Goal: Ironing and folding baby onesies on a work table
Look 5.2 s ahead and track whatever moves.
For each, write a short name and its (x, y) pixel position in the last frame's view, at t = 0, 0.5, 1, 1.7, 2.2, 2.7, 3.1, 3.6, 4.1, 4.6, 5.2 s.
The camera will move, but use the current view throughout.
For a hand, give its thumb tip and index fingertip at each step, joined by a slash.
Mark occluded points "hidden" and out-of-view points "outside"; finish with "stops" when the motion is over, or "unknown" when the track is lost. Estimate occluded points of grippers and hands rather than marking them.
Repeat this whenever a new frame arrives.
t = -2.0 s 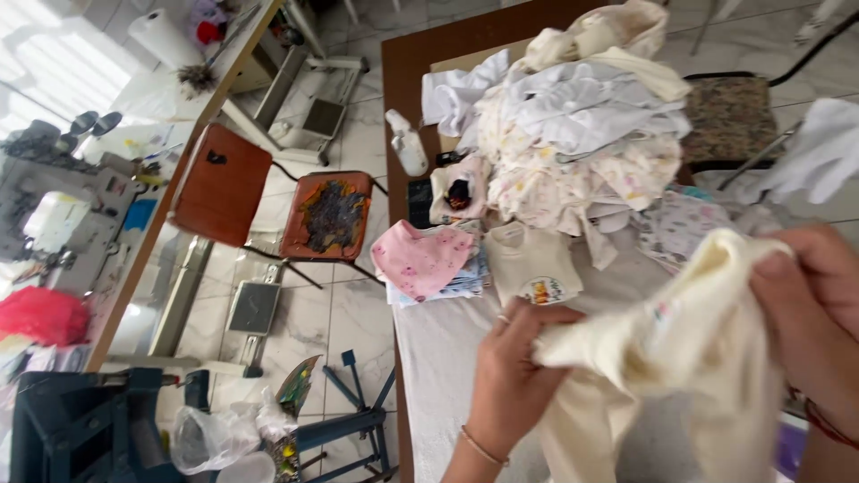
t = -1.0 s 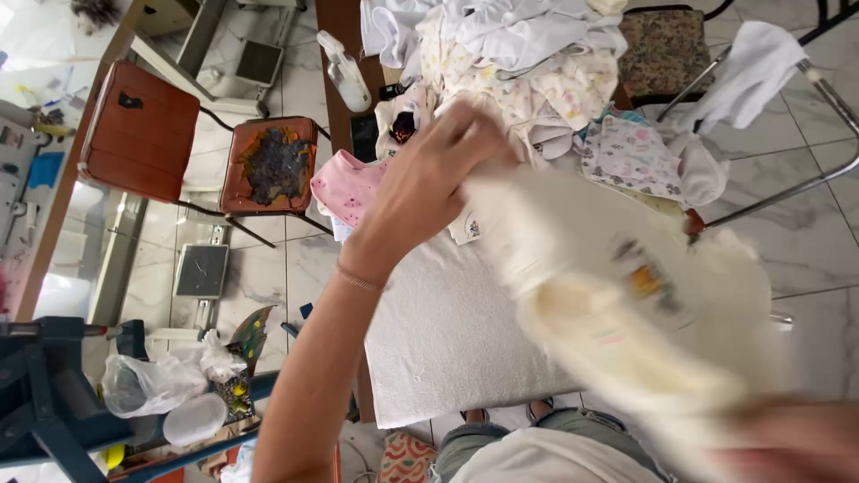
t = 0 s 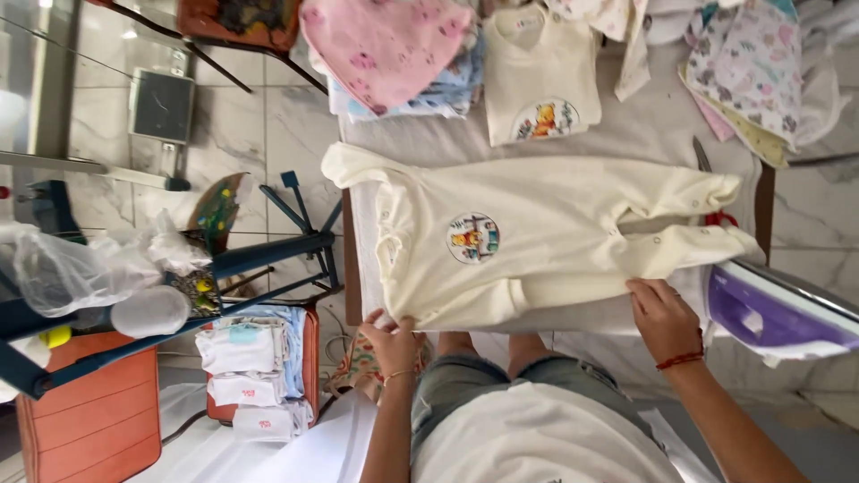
cream baby onesie with round Pooh print: (526, 235) (532, 242) (529, 237) (543, 222) (558, 218) (555, 220) (528, 206) (513, 224) (509, 223) (487, 222) (501, 224)
purple and white iron: (778, 311) (785, 317) (702, 314) (557, 269) (573, 270) (600, 248) (549, 199) (544, 208) (468, 283) (497, 279) (425, 264)
left hand: (409, 318)/(379, 311) (494, 316)/(489, 318) (501, 251)/(496, 261) (629, 157)/(598, 168) (622, 177)/(607, 168) (655, 152)/(670, 131) (473, 188)/(481, 182) (385, 279)/(378, 279) (377, 316)/(378, 322) (379, 275)/(368, 267) (376, 214)/(379, 227)
right hand: (635, 290)/(627, 286) (740, 340)/(793, 333) (690, 333)/(711, 324) (540, 272)/(551, 281) (564, 280)/(563, 289) (605, 259)/(592, 265) (553, 197)/(548, 215) (554, 201)/(557, 220) (467, 308)/(491, 290) (506, 301)/(516, 283) (411, 273)/(437, 279)

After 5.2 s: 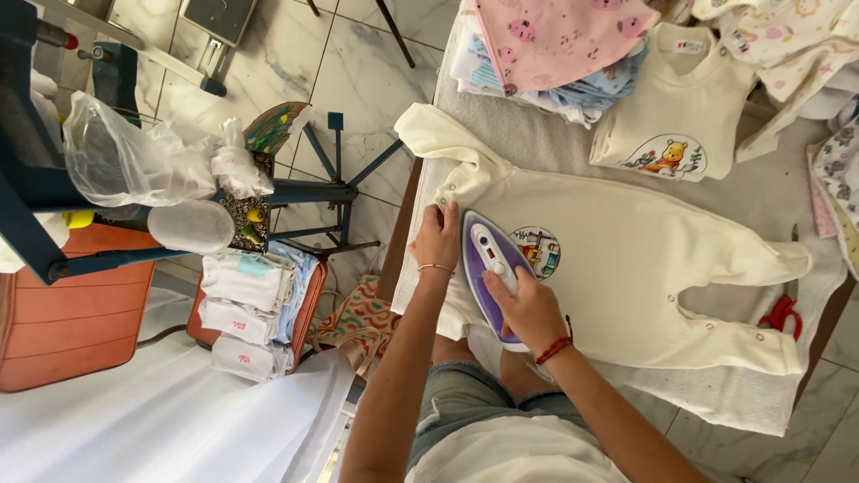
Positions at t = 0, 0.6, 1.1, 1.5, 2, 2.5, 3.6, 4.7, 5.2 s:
cream baby onesie with round Pooh print: (593, 262) (597, 260) (592, 262) (594, 262) (575, 259) (576, 267) (589, 263) stops
purple and white iron: (499, 276) (563, 272) (543, 301) (529, 256) (611, 273) (502, 207) (487, 297) stops
left hand: (455, 203)/(448, 216) (439, 211)/(439, 209) (442, 219)/(436, 210) (440, 214)/(437, 209) (444, 223)/(434, 212) (437, 237)/(421, 208) (392, 297)/(390, 302) (370, 270)/(373, 263) (388, 262)/(391, 257)
right hand: (482, 281)/(501, 292) (581, 256)/(573, 277) (533, 302)/(550, 323) (518, 251)/(537, 271) (614, 268)/(627, 283) (489, 215)/(519, 211) (461, 321)/(496, 317) (470, 303)/(496, 315) (466, 300)/(489, 320)

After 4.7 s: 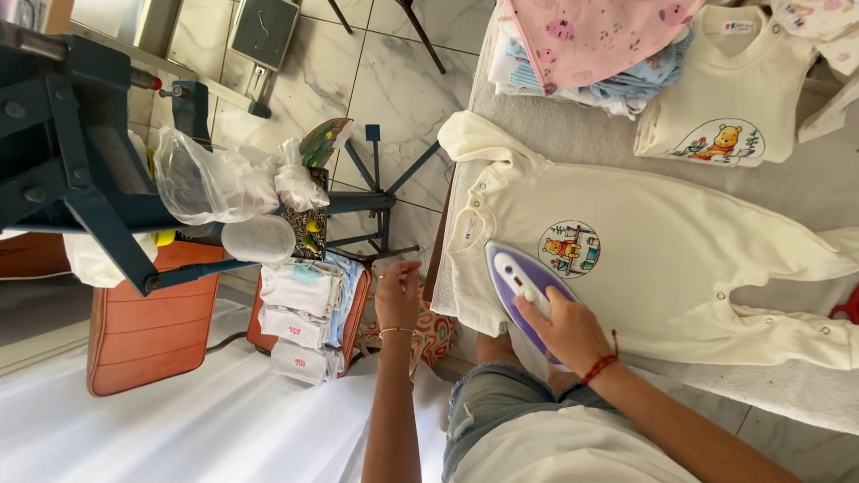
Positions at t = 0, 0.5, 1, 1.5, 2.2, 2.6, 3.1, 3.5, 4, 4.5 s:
cream baby onesie with round Pooh print: (634, 258) (634, 258) (634, 258) (634, 258) (634, 258) (634, 258) (613, 254) (620, 264) (611, 262) (638, 267)
purple and white iron: (533, 298) (532, 294) (527, 279) (529, 286) (645, 341) (736, 383) (720, 350) (732, 368) (743, 393) (746, 396)
left hand: (414, 274)/(416, 267) (431, 266)/(434, 261) (429, 272)/(433, 266) (431, 274)/(435, 268) (468, 257)/(472, 252) (703, 284)/(720, 288) outside/(832, 350) outside (834, 375)/outside outside
right hand: (514, 302)/(541, 313) (511, 299)/(535, 318) (502, 277)/(528, 298) (508, 289)/(535, 308) (625, 346)/(644, 349) (727, 372)/(722, 397) (694, 407)/(724, 438) (735, 362)/(707, 362) (747, 386)/(715, 381) (752, 389)/(721, 379)

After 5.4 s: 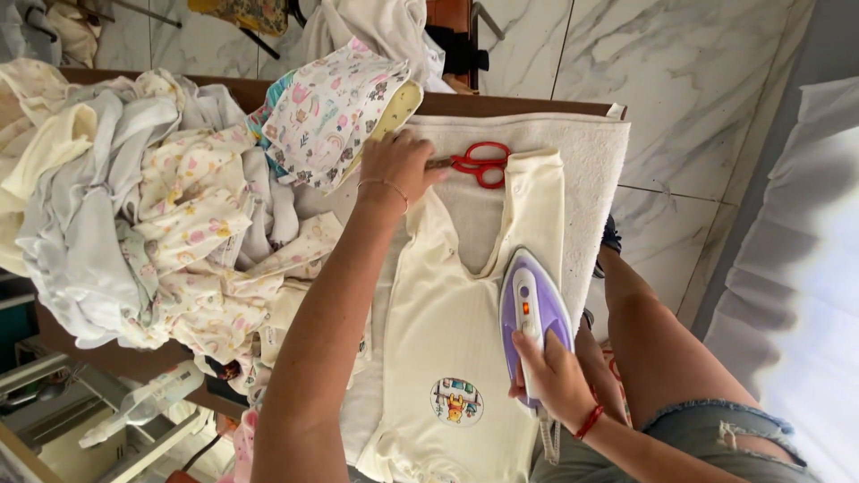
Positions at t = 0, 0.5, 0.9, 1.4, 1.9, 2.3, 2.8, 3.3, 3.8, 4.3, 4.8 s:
purple and white iron: (536, 326) (534, 317) (499, 362) (498, 360) (481, 352) (482, 350) (434, 318) (447, 337) (453, 340) (450, 342) (438, 329)
left hand: (448, 173)/(429, 157) (434, 196)/(412, 187) (445, 179)/(426, 191) (440, 160)/(442, 169) (429, 194)/(430, 180) (423, 185)/(415, 171) (431, 159)/(428, 164) (421, 202)/(415, 190) (423, 170)/(431, 140) (399, 240)/(389, 241) (372, 218)/(371, 217)
right hand: (510, 332)/(516, 374) (520, 329)/(521, 332) (468, 388)/(498, 400) (467, 384)/(498, 398) (449, 373)/(470, 389) (448, 372)/(468, 388) (408, 328)/(419, 343) (419, 354)/(435, 369) (421, 356)/(441, 375) (420, 357)/(437, 373) (413, 342)/(422, 351)

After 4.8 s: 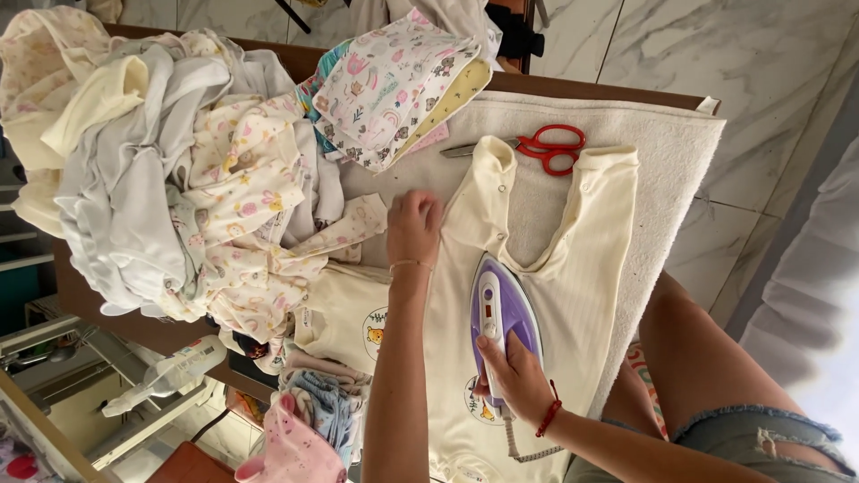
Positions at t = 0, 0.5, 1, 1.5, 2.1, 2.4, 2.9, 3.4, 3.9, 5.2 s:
cream baby onesie with round Pooh print: (507, 335) (509, 332) (499, 331) (500, 334) (500, 334) (500, 334) (502, 338) (506, 351) (506, 359) (506, 359)
purple and white iron: (503, 329) (497, 310) (463, 219) (407, 325) outside (565, 477) (802, 125) (752, 106) (616, 307) (592, 463)
left hand: (434, 206)/(433, 204) (515, 187)/(504, 151) (487, 133)/(481, 144) (479, 429)/(457, 412) outside (484, 427)/(478, 418) (455, 183)/(452, 193) (617, 374)/(606, 351) (713, 362)/(729, 323) outside
right hand: (479, 341)/(483, 351) (471, 335)/(478, 351) (444, 219)/(454, 246) (435, 276)/(435, 298) (425, 433)/(456, 439) (602, 378)/(614, 371) (841, 86)/outside (803, 108)/(813, 96) (664, 256)/(626, 208) (635, 398)/(629, 348)

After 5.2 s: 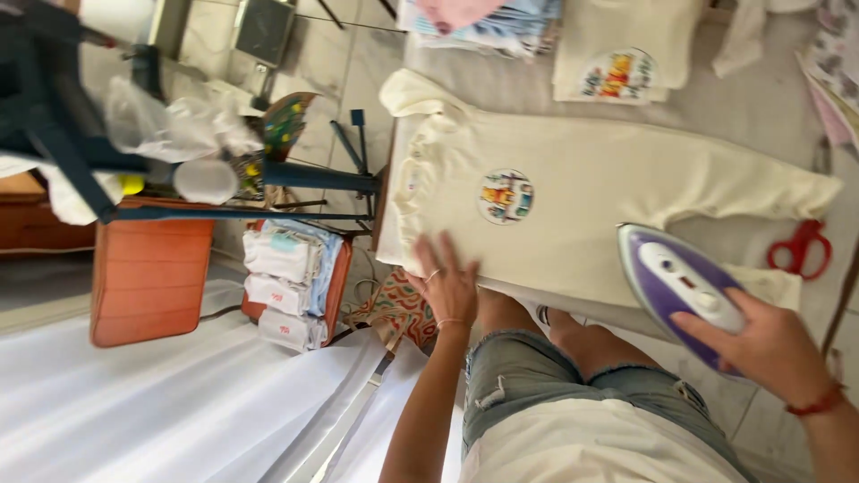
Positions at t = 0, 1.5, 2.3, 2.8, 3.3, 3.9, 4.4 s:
cream baby onesie with round Pooh print: (570, 204) (566, 197) (460, 234) (455, 231) (449, 225) (492, 188) (569, 62)
purple and white iron: (691, 298) (697, 299) outside outside (803, 296) stops
left hand: (476, 258)/(442, 232) (421, 127)/(400, 119) (291, 237)/(280, 223) (294, 232)/(312, 196) (309, 241)/(332, 230) (284, 126)/(280, 134) (287, 150)/(290, 138)
right hand: (680, 322)/(704, 315) (715, 332)/(729, 358) (855, 361)/outside (759, 346)/(822, 356) (613, 260)/(637, 241) (712, 178)/(726, 167) unknown

